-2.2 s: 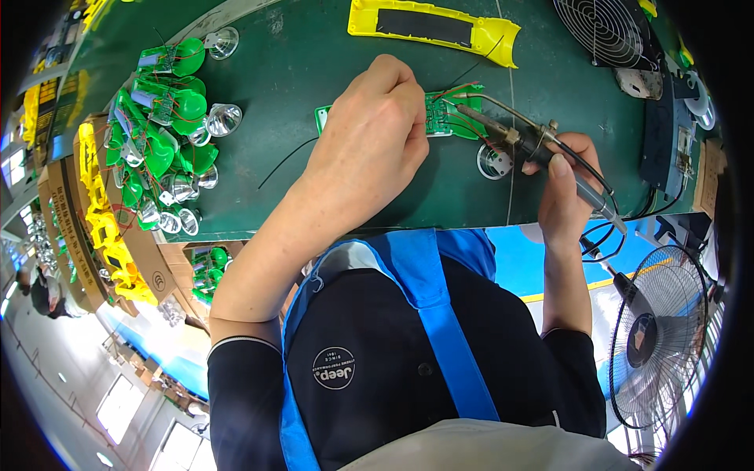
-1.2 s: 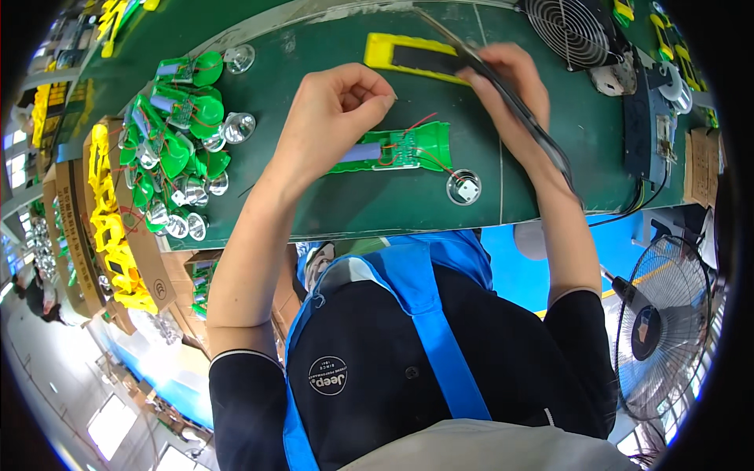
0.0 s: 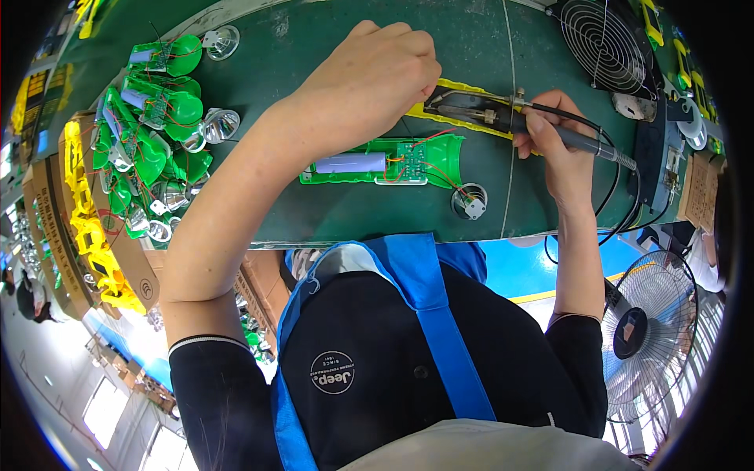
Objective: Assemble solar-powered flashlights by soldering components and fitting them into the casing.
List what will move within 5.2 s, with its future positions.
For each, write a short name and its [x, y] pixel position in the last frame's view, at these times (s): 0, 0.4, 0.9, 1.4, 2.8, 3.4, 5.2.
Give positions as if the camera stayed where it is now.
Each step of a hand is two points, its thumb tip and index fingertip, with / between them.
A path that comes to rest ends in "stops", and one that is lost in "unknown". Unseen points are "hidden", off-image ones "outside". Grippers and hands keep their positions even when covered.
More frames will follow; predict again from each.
soldering iron: [528, 125] [540, 127] [549, 126] [520, 91] [565, 154] [559, 151] [538, 164]
yellow casing with solar panel: [457, 105] [462, 105] [474, 106] [480, 128] [478, 129] [478, 129] [450, 113]
green casing with circuit board and reflector: [384, 161] [384, 161] [384, 161] [384, 161] [384, 161] [384, 161] [437, 165]
left hand: [420, 89]/[412, 87] [420, 87]/[413, 88] [423, 92]/[426, 89] [468, 139]/[473, 134] [462, 119]/[451, 124] [460, 118]/[450, 123] [409, 164]/[413, 159]
right hand: [529, 114]/[527, 111] [555, 125]/[545, 117] [566, 136]/[558, 118] [545, 109]/[536, 86] [578, 151]/[569, 142] [568, 145]/[564, 138] [558, 157]/[543, 150]

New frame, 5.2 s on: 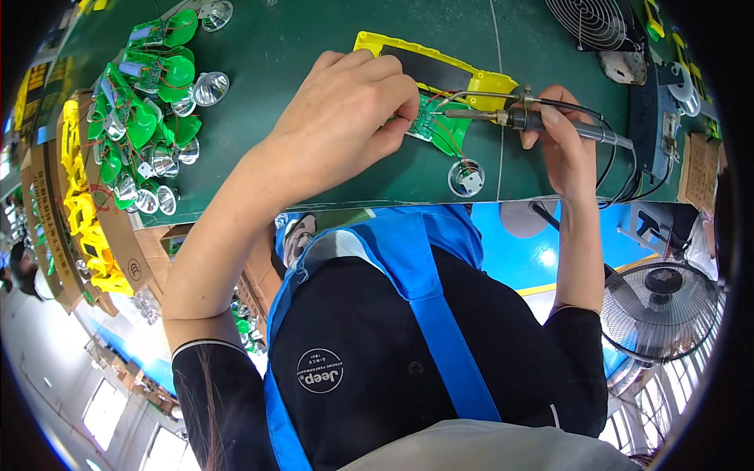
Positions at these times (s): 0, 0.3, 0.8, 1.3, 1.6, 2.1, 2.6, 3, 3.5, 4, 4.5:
soldering iron: [528, 120] [516, 123] [514, 130] [520, 134] [516, 135] [563, 124] [561, 110] [563, 122] [551, 86] [529, 76] [516, 89]
yellow casing with solar panel: [434, 69] [434, 69] [434, 69] [434, 69] [434, 69] [434, 69] [398, 69] outside outside stops
green casing with circuit board and reflector: [422, 120] [422, 121] [422, 121] [423, 121] [422, 120] [408, 114] [410, 102] outside outside stops
bunch of yellow casings with solar panels: hidden hidden hidden hidden hidden hidden hidden hidden hidden [82, 128] [60, 195]
left hand: [393, 119]/[396, 112] [390, 115]/[395, 106] [396, 114]/[393, 111] [392, 113]/[397, 105] [398, 112]/[395, 110] [412, 58]/[403, 38] [336, 102]/[352, 71] outside [60, 229]/[42, 215] [89, 188]/[85, 148] [69, 217]/[48, 213]
right hand: [547, 110]/[532, 108] [533, 111]/[521, 110] [530, 120]/[521, 115] [539, 124]/[526, 118] [535, 125]/[526, 120] [589, 131]/[571, 120] [587, 119]/[569, 103] [587, 126]/[572, 120] [576, 101]/[553, 84] [551, 80]/[532, 67] [527, 84]/[517, 65]

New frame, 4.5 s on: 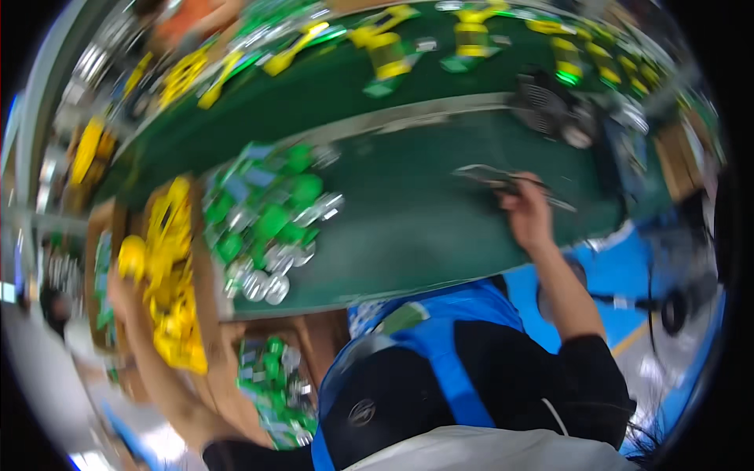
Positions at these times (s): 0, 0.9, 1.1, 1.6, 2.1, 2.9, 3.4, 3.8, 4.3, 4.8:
soldering iron: [516, 188] [571, 193] [566, 192] [567, 162] [495, 139] [483, 195] [489, 143] [520, 183] [498, 159] [491, 146]
bunch of yellow casings with solar panels: [131, 259] [450, 142] [454, 149] [456, 148] [453, 133] stops
yellow casing with solar panel: hidden [250, 326] [250, 326] [250, 326] [250, 327] [445, 232] [446, 180] [463, 218] [447, 185] [444, 181]
yellow casing with solar panel: hidden [248, 210] [248, 210] [248, 210] [248, 210] [249, 195] [314, 200] [449, 158] stops
green casing with circuit board and reflector: hidden hidden hidden hidden hidden hidden hidden [258, 200] [256, 201] [396, 228]
left hand: [135, 283]/[115, 266] [456, 155]/[454, 118] [457, 165]/[461, 137] [468, 194]/[457, 180] [266, 327]/[240, 332] [288, 192]/[258, 200] [316, 241]/[315, 225] [380, 192]/[382, 180] [247, 192]/[260, 173] [372, 231]/[378, 206]
right hand: [521, 182]/[513, 173] [584, 194]/[571, 184] [582, 192]/[569, 181] [580, 172]/[561, 164] [512, 141]/[493, 138] [505, 203]/[494, 187] [499, 147]/[492, 133] [542, 189]/[526, 169] [511, 164]/[500, 149] [513, 151]/[499, 135]

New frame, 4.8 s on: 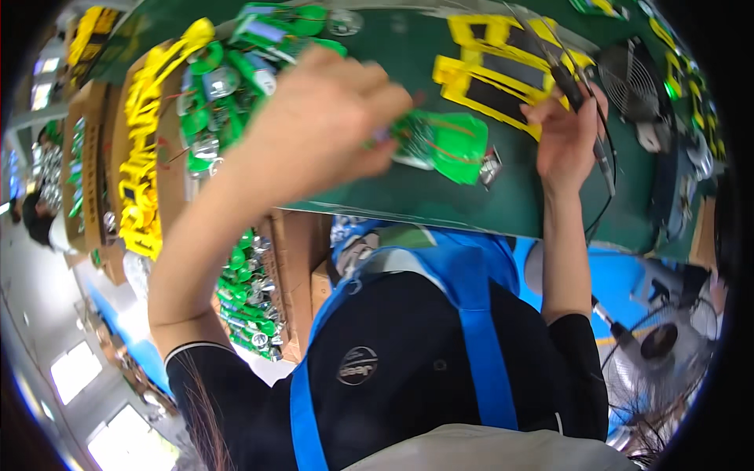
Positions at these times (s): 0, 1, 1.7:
soldering iron: [569, 88] [602, 205] [603, 203]
green casing with circuit board and reflector: [415, 139] [501, 156] [494, 152]
left hand: [379, 132]/[397, 102] [484, 140]/[483, 131] [464, 102]/[459, 94]
right hand: [594, 109]/[582, 81] [620, 217]/[610, 205] [621, 216]/[610, 203]

